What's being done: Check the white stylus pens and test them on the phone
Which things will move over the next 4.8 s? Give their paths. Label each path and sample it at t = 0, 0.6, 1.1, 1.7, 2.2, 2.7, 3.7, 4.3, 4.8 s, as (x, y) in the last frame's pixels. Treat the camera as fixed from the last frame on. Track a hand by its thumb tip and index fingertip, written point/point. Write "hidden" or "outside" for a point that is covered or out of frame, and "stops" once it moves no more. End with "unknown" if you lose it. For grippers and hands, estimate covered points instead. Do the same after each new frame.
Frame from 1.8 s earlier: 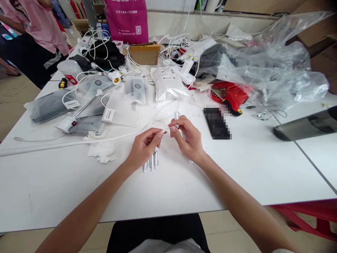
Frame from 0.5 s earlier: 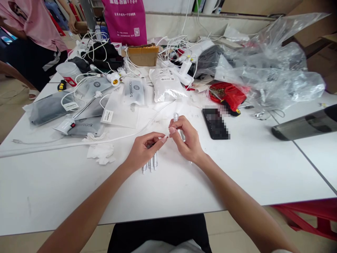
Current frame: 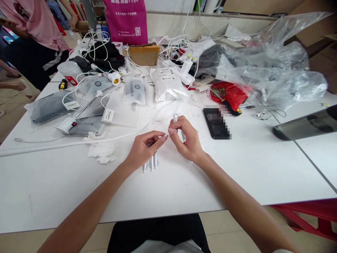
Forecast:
white stylus pen with grey grip: (171, 131) (168, 128) (171, 125) (172, 127) (167, 129) (167, 127) (166, 126) (170, 129) (169, 127)
left hand: (167, 138)/(166, 139) (166, 136)/(165, 136) (162, 132)/(162, 134) (164, 134)/(164, 135) (164, 134)/(164, 136) (165, 138)/(166, 129) (166, 135)/(164, 134) (168, 137)/(168, 137) (167, 137)/(167, 137)
right hand: (170, 131)/(171, 133) (167, 133)/(166, 133) (183, 118)/(186, 107) (173, 126)/(179, 119) (166, 133)/(162, 124) (166, 133)/(174, 109) (168, 134)/(166, 119) (165, 136)/(169, 132) (167, 134)/(165, 121)

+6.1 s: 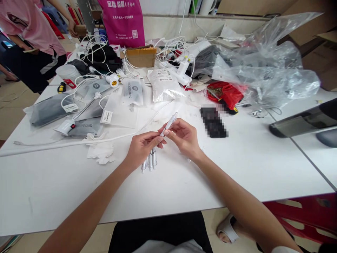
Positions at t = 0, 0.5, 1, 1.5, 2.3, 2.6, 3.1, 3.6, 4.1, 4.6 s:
white stylus pen with grey grip: (166, 129) (172, 124) (181, 120) (197, 125) (184, 123) (174, 122) (168, 133) (167, 151) (161, 164) (160, 163)
left hand: (164, 137)/(164, 140) (163, 136)/(164, 139) (163, 135)/(161, 133) (158, 131)/(159, 133) (166, 140)/(163, 131) (158, 131)/(157, 130) (153, 128)/(154, 136) (159, 135)/(158, 140) (171, 149)/(165, 154) (181, 153)/(178, 148)
right hand: (164, 133)/(168, 131) (169, 127)/(172, 125) (184, 112)/(184, 115) (216, 106)/(205, 127) (200, 105)/(186, 121) (177, 120)/(167, 121) (200, 126)/(205, 116) (200, 126)/(206, 117) stops

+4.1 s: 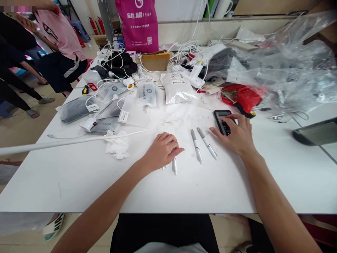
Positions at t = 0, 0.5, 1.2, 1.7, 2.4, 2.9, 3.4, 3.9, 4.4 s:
white stylus pen with grey grip: (196, 146) (196, 146) (205, 146) (206, 143) (184, 131) (178, 138) (180, 135) stops
left hand: (183, 149)/(176, 154) (194, 153)/(190, 149) (204, 146)/(195, 139) (197, 141)/(196, 139) (177, 137)/(178, 121) (175, 137)/(175, 139) (173, 136)/(172, 135) (171, 134)/(168, 141) (171, 133)/(168, 141)
right hand: (212, 128)/(219, 119) (213, 128)/(221, 119) (214, 129)/(220, 136) (201, 142)/(204, 139) (184, 135)/(183, 133) (178, 140)/(179, 141) (180, 138)/(182, 138) (178, 140)/(180, 139) (182, 137)/(181, 137)

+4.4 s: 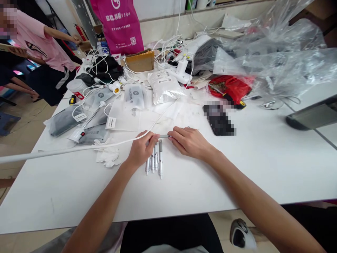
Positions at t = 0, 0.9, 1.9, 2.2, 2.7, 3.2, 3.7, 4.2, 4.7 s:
white stylus pen with grey grip: (168, 136) (168, 131) (167, 133) (166, 135) (166, 135) (169, 134) (171, 128) (168, 131) (168, 133)
left hand: (158, 135)/(157, 143) (154, 131)/(156, 130) (158, 136)/(164, 133) (162, 138)/(164, 136) (160, 137)/(164, 137) (160, 137)/(163, 137) (160, 137)/(162, 136) (161, 138)/(166, 133) (164, 139)/(168, 135)
right hand: (170, 138)/(170, 137) (175, 132)/(173, 131) (174, 134)/(172, 134) (171, 136)/(169, 135) (170, 137)/(169, 135) (170, 136)/(169, 133) (177, 127)/(183, 116) (175, 132)/(180, 120) (176, 134)/(177, 120)

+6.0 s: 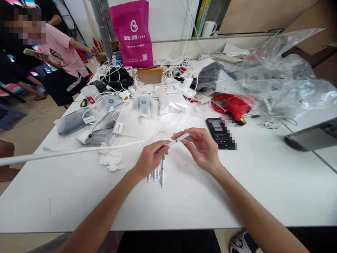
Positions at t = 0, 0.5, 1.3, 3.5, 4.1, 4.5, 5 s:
white stylus pen with grey grip: (173, 142) (174, 141) (160, 146) (160, 142) (167, 145) stops
left hand: (168, 147)/(172, 145) (170, 148)/(172, 145) (167, 145)/(167, 145) (165, 144)/(168, 137) (168, 148)/(168, 144) (168, 147)/(166, 146) (169, 150)/(167, 150)
right hand: (184, 143)/(184, 133) (186, 142)/(188, 132) (229, 112)/(245, 100) unknown

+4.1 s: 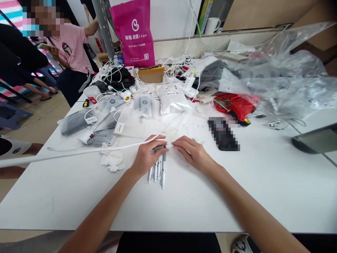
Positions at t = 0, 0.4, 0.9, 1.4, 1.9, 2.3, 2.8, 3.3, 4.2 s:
left hand: (169, 148)/(168, 145) (169, 148)/(167, 146) (169, 151)/(168, 150) (167, 146)/(167, 147) (168, 149)/(170, 146) (167, 149)/(169, 148) (167, 149)/(169, 148) (169, 150)/(169, 148) (165, 143)/(164, 143)
right hand: (176, 148)/(170, 145) (176, 149)/(171, 147) (177, 149)/(173, 151) (178, 147)/(175, 145) (176, 149)/(176, 149) (175, 150)/(175, 150) (174, 151)/(172, 148) (174, 151)/(173, 150) (177, 146)/(175, 146)

